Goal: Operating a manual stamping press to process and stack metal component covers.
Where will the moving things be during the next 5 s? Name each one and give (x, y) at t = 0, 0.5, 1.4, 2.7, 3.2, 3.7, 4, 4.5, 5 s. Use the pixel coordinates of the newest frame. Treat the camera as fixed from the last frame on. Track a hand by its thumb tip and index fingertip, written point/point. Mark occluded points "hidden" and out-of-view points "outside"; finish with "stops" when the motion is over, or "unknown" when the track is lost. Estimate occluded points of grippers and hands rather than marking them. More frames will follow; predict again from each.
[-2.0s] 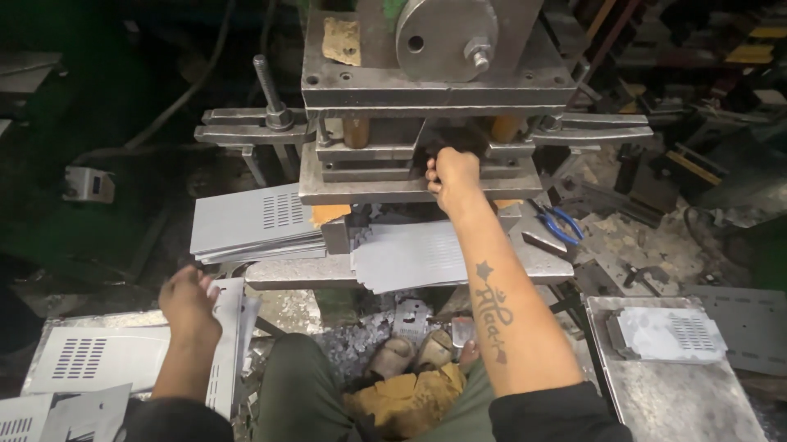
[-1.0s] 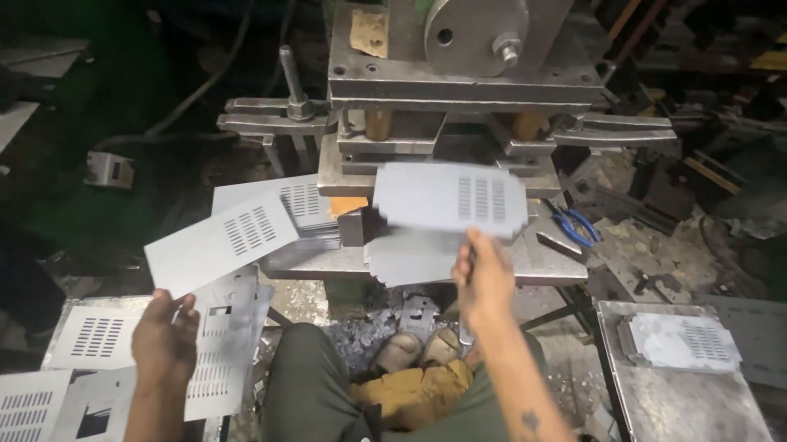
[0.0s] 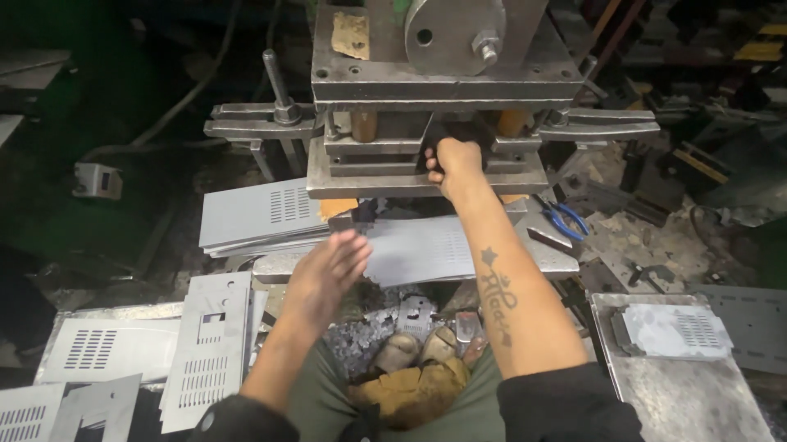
grey slotted metal cover plate: (263, 211) (263, 211) (238, 230) hidden hidden hidden hidden hidden hidden
left hand: (335, 234)/(352, 229) (203, 275)/(210, 275) (198, 284)/(204, 284) (348, 197)/(361, 198) (155, 142)/(166, 139) (102, 133)/(106, 132) (75, 103)/(75, 103) unknown

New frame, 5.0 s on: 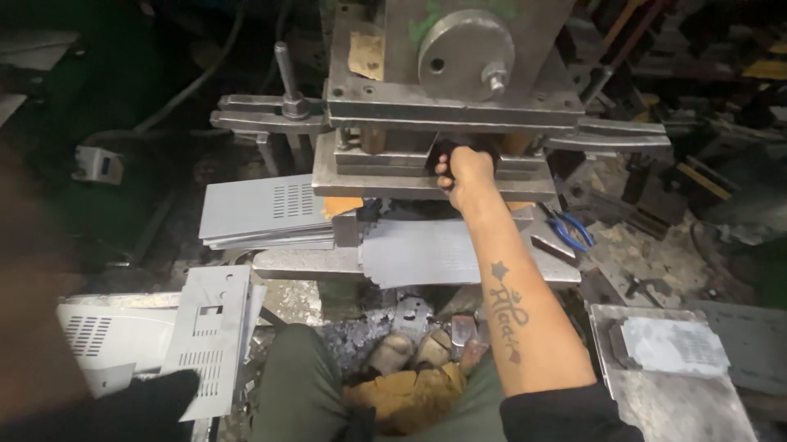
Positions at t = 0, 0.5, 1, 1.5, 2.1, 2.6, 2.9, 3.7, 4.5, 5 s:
grey slotted metal cover plate: (264, 206) (251, 218) (232, 239) (440, 177) hidden hidden hidden (437, 171) (420, 255) (420, 255)
grey slotted metal cover plate: hidden (292, 213) (292, 213) (292, 213) (292, 213) (292, 213) (261, 218) (230, 269) (450, 179) hidden
right hand: (456, 162)/(448, 152) (458, 155)/(453, 154) (457, 281)/(451, 284) (449, 194)/(437, 195) (466, 162)/(459, 151) (455, 158)/(448, 153) (452, 157)/(444, 154) (453, 181)/(449, 183) (450, 178)/(441, 177) (456, 157)/(450, 151)

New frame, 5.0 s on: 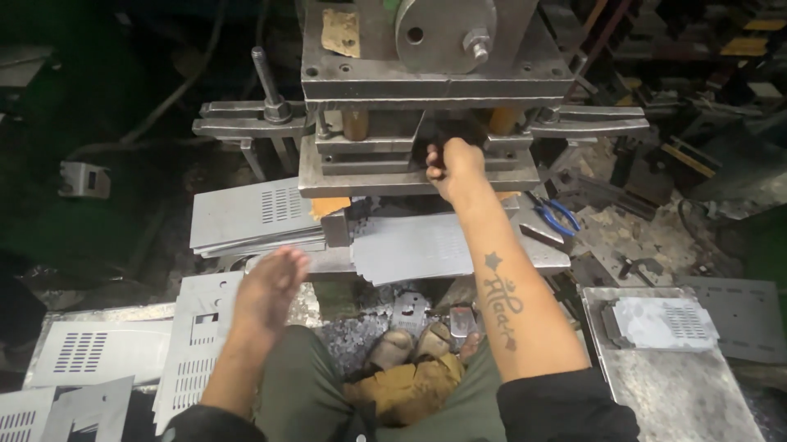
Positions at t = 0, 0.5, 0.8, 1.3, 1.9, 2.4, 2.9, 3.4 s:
grey slotted metal cover plate: hidden hidden hidden hidden (439, 227) (411, 243) stops
grey slotted metal cover plate: (253, 212) (253, 212) (254, 215) (235, 221) (215, 236) (426, 185) hidden hidden
left hand: (277, 252)/(284, 248) (199, 228)/(182, 252) (209, 250)/(201, 259) (187, 268)/(183, 271) (157, 294)/(168, 292) (351, 197)/(358, 200) (338, 236)/(349, 236) (276, 310)/(289, 308)
right hand: (444, 149)/(438, 144) (436, 151)/(434, 147) (438, 149)/(433, 144) (440, 145)/(434, 141) (460, 260)/(457, 258) (442, 230)/(436, 224) (440, 144)/(433, 141) (443, 143)/(434, 141)

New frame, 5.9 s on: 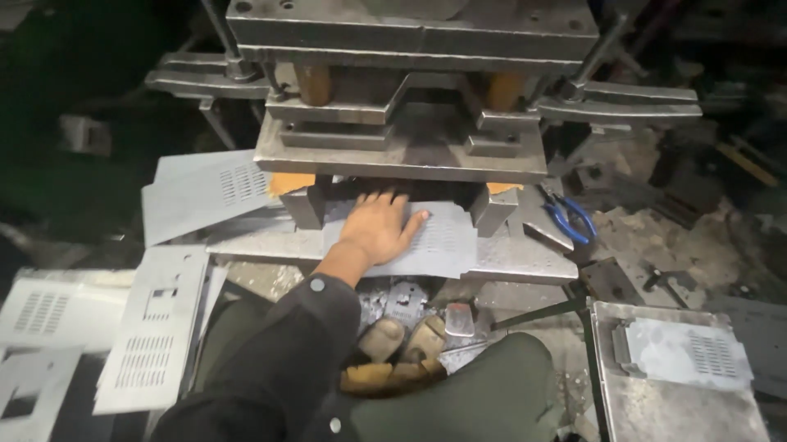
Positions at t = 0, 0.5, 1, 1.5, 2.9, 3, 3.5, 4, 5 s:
stack of notched metal cover plates: (416, 239) (411, 269) (398, 330) (380, 405) (364, 401) (365, 393) (382, 294) (391, 245) (401, 217)
left hand: (421, 211)/(404, 199) (429, 215)/(403, 209) (399, 256)/(371, 246) (376, 345)/(375, 329) (399, 324)/(391, 319) (399, 310)/(392, 311) (431, 257)/(399, 212) (414, 238)/(378, 196) (430, 261)/(385, 176)

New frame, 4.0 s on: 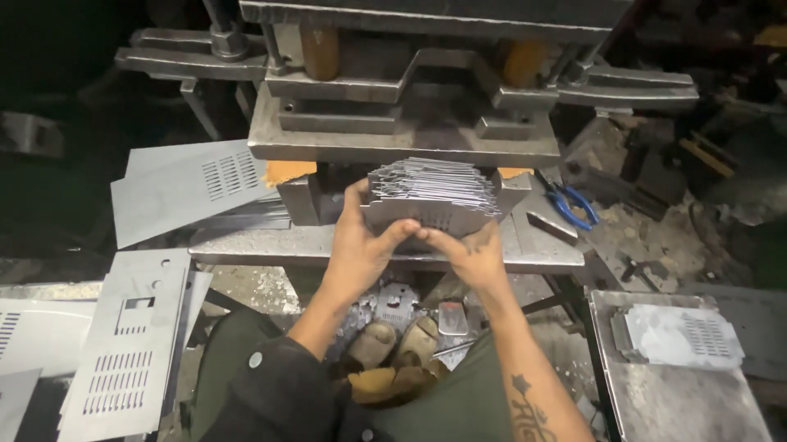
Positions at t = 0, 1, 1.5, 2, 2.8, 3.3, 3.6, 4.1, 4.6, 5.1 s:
stack of notched metal cover plates: (430, 200) (438, 176) (433, 185) (431, 190) (433, 172) (436, 190) (434, 186) (494, 253) (655, 338) (712, 350)
left hand: (425, 221)/(383, 183) (440, 247)/(388, 164) (436, 229)/(397, 168) (438, 232)/(378, 167) (457, 218)/(393, 155) (447, 226)/(413, 204) (445, 223)/(401, 170) (477, 308)/(454, 274) (571, 367)/(541, 340) (363, 355)/(361, 345)
right hand: (409, 233)/(428, 202) (432, 239)/(440, 214) (424, 221)/(434, 187) (433, 218)/(447, 183) (442, 204)/(449, 176) (447, 215)/(451, 192) (442, 212)/(441, 194) (493, 279)/(477, 278) (648, 354)/(614, 363) (720, 363)/(697, 363)

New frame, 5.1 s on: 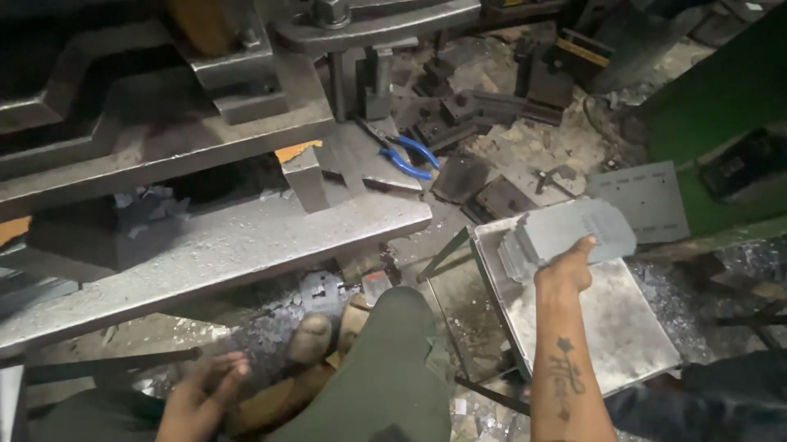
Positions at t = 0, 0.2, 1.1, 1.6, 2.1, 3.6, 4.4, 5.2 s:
grey slotted metal cover plate: outside outside outside outside (28, 183) hidden hidden hidden
stack of notched metal cover plates: (575, 233) (583, 230) (564, 216) hidden hidden (441, 288) stops
left hand: (242, 374)/(243, 361) (257, 385)/(256, 370) (246, 392)/(248, 375) (7, 308)/(48, 313) outside (63, 370)/(110, 342) (45, 397)/(80, 365) (40, 401)/(73, 370)
right hand: (593, 238)/(578, 243) (594, 238)/(580, 243) (576, 216)/(558, 250) unknown

